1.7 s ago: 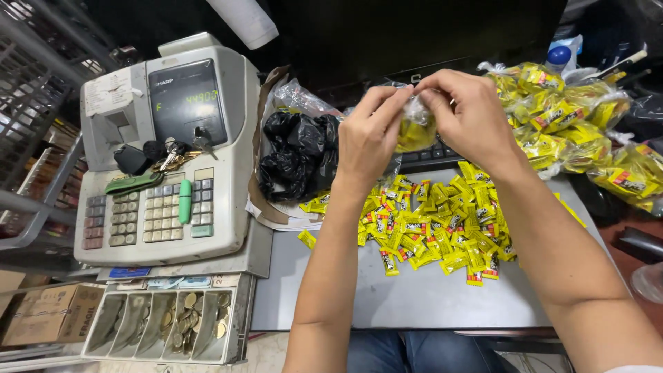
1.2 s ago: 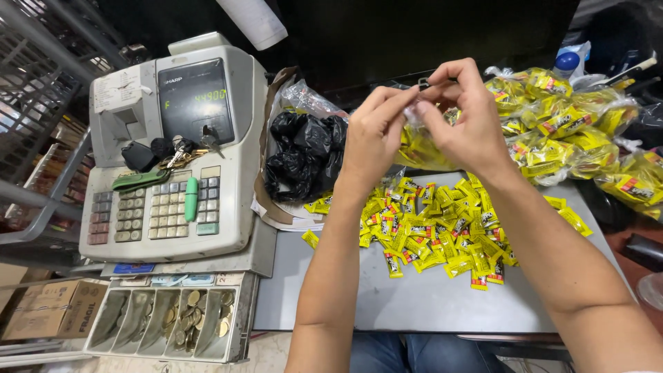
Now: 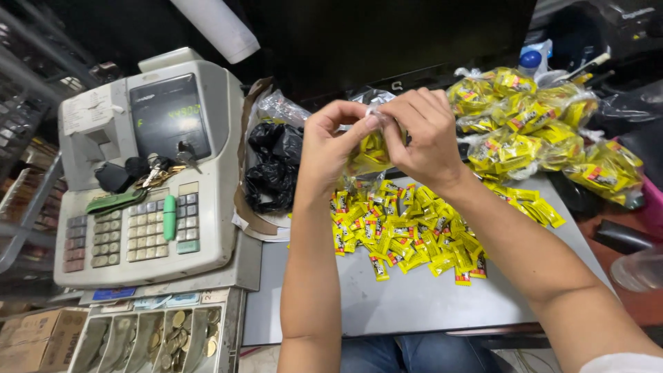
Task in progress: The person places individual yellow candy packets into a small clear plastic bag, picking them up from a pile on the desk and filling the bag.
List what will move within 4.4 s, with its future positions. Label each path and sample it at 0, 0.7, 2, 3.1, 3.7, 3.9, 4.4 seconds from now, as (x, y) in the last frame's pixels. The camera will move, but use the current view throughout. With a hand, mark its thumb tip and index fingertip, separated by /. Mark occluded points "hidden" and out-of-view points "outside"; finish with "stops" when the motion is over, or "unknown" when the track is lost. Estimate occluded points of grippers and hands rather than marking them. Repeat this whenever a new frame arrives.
clear bag of yellow candies: (371, 150) (406, 125) (521, 80) stops
small clear plastic bag: (371, 154) (371, 154) (392, 147) (368, 122) (352, 137) (355, 130) (343, 129)
left hand: (377, 116)/(369, 107) (382, 118)/(382, 111) (375, 138)/(377, 126) (373, 127)/(367, 95) (332, 111)/(320, 82) (301, 101)/(280, 75) (270, 101)/(247, 89)
right hand: (384, 111)/(378, 114) (400, 121)/(404, 113) (421, 108)/(420, 106) (389, 149)/(380, 116) (395, 150)/(395, 148) (395, 141)/(393, 129) (398, 118)/(409, 83)

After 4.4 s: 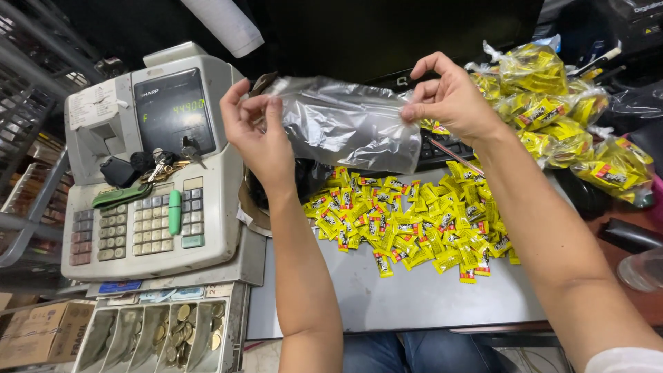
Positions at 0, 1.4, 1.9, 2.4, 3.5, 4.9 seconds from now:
small clear plastic bag: (347, 126) (350, 117) (359, 125) (365, 142) (378, 145) (357, 128)
handful of yellow candy packets: hidden hidden (383, 189) (414, 91) (398, 92) hidden
left hand: (273, 97)/(250, 85) (316, 120)/(338, 117) (338, 109)/(334, 109) (348, 132)/(365, 121) (388, 137)/(384, 101) (349, 127)/(343, 92)
right hand: (402, 115)/(414, 79) (403, 195)/(381, 163) (399, 186)/(374, 184) (408, 107)/(418, 91) (393, 115)/(398, 112) (384, 201)/(375, 189)

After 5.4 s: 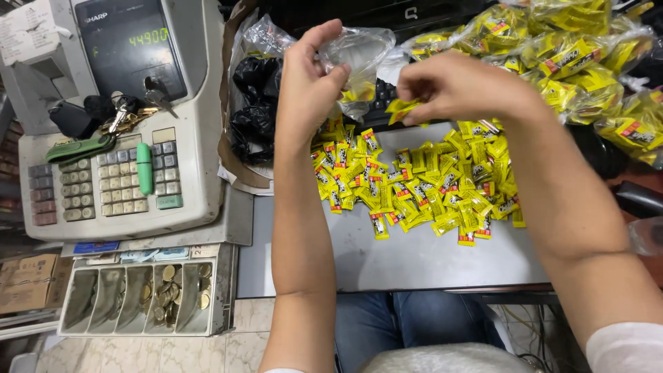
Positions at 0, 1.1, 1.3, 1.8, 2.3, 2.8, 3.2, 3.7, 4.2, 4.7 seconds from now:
small clear plastic bag: (357, 68) (386, 87) (378, 80) (370, 79) (365, 78) (406, 100) (405, 101) (383, 75) (364, 72) (369, 73)
handful of yellow candy packets: (404, 110) (391, 75) (380, 72) hidden hidden hidden hidden hidden hidden hidden
handful of yellow candy packets: hidden hidden hidden (392, 164) (416, 119) (404, 56) (402, 52) hidden hidden hidden
handful of yellow candy packets: hidden hidden hidden hidden hidden hidden hidden hidden (360, 157) (419, 104)
left hand: (348, 68)/(338, 21) (389, 82)/(384, 31) (376, 76)/(365, 29) (363, 71)/(359, 33) (360, 70)/(353, 26) (406, 94)/(408, 40) (405, 89)/(406, 36) (378, 72)/(367, 23) (357, 60)/(345, 13) (365, 64)/(356, 17)
right hand: (409, 125)/(415, 105) (407, 55)/(413, 37) (422, 97)/(437, 78) (396, 178)/(396, 157) (416, 130)/(412, 131) (405, 61)/(417, 50) (404, 55)/(418, 49) (395, 110)/(404, 104) (379, 177)/(354, 158) (410, 103)/(395, 92)

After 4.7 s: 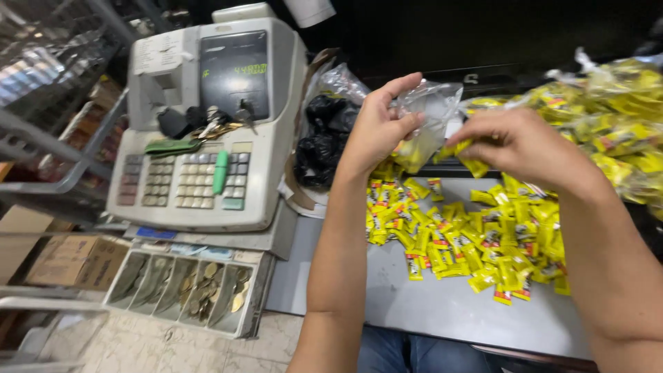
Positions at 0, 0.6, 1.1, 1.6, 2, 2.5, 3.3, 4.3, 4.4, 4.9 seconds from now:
small clear plastic bag: (425, 124) (463, 155) (465, 162) (464, 161) (450, 132) (423, 123) (460, 156) (446, 138) stops
handful of yellow candy packets: (468, 157) (488, 120) (477, 129) (498, 123) hidden hidden hidden hidden hidden hidden
handful of yellow candy packets: hidden hidden hidden hidden hidden (392, 221) (490, 129) hidden hidden hidden
handful of yellow candy packets: hidden hidden hidden hidden hidden hidden hidden hidden (491, 221) (551, 143)
left hand: (423, 116)/(421, 78) (461, 149)/(474, 104) (468, 152)/(477, 111) (474, 154)/(482, 113) (449, 127)/(444, 82) (419, 113)/(406, 68) (456, 148)/(461, 101) (448, 133)/(448, 83) (445, 131)/(444, 82) (452, 141)/(453, 89)
right hand: (460, 155)/(447, 144) (490, 117)/(474, 100) (482, 127)/(467, 112) (489, 133)/(473, 105) (457, 210)/(448, 191) (410, 223)/(391, 222) (510, 120)/(478, 107) (481, 246)/(501, 214) (492, 238)/(490, 214) (519, 141)/(516, 139)

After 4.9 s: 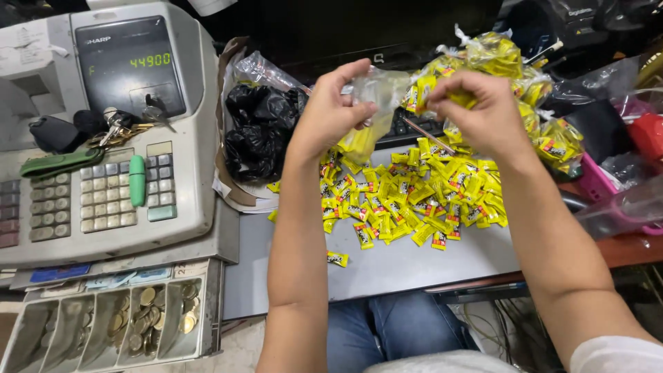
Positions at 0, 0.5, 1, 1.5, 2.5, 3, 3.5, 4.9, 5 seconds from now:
small clear plastic bag: (371, 114) (391, 122) (388, 112) (378, 114) (398, 138) (403, 126) (409, 133) (412, 136) (415, 112)
handful of yellow candy packets: (456, 98) (406, 79) hidden hidden hidden hidden hidden hidden hidden
handful of yellow candy packets: hidden hidden hidden (429, 159) (409, 102) hidden hidden hidden hidden
handful of yellow candy packets: hidden hidden hidden hidden hidden (481, 177) (482, 112) hidden hidden
left hand: (376, 111)/(369, 63) (395, 112)/(390, 66) (387, 108)/(380, 62) (379, 107)/(371, 63) (402, 121)/(405, 79) (400, 120)/(403, 83) (415, 128)/(415, 83) (398, 79)/(381, 99) (391, 70)/(401, 131)
right hand: (431, 101)/(429, 99) (408, 86)/(395, 71) (434, 131)/(436, 115) (435, 155)/(426, 155) (404, 117)/(399, 91) (478, 191)/(484, 170) (467, 120)/(495, 93) (420, 105)/(419, 103) (420, 82)/(427, 83)

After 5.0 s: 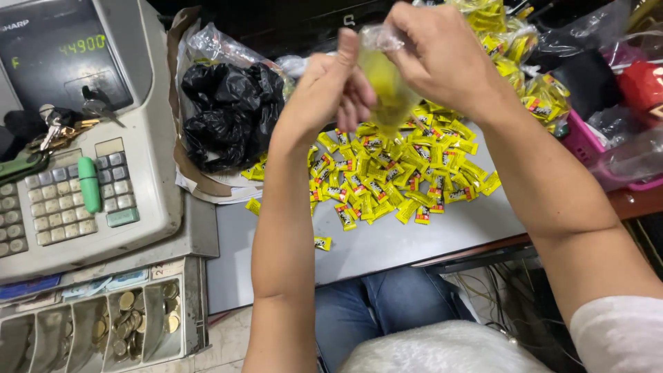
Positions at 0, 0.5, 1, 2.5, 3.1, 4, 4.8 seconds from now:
small clear plastic bag: (385, 81) (320, 51) (350, 90) (381, 139) (390, 135) (395, 139) (422, 87)
left hand: (350, 34)/(372, 104) (341, 57)/(358, 55) (356, 106)/(369, 116) (376, 128)/(374, 129) (398, 139)/(391, 125) (381, 122)/(384, 122) (369, 111)/(367, 102)
right hand: (390, 45)/(397, 45) (403, 90)/(399, 119) (401, 95)/(382, 97) (381, 133)/(390, 119) (404, 108)/(398, 110) (396, 112)/(379, 94) (425, 83)/(422, 68)

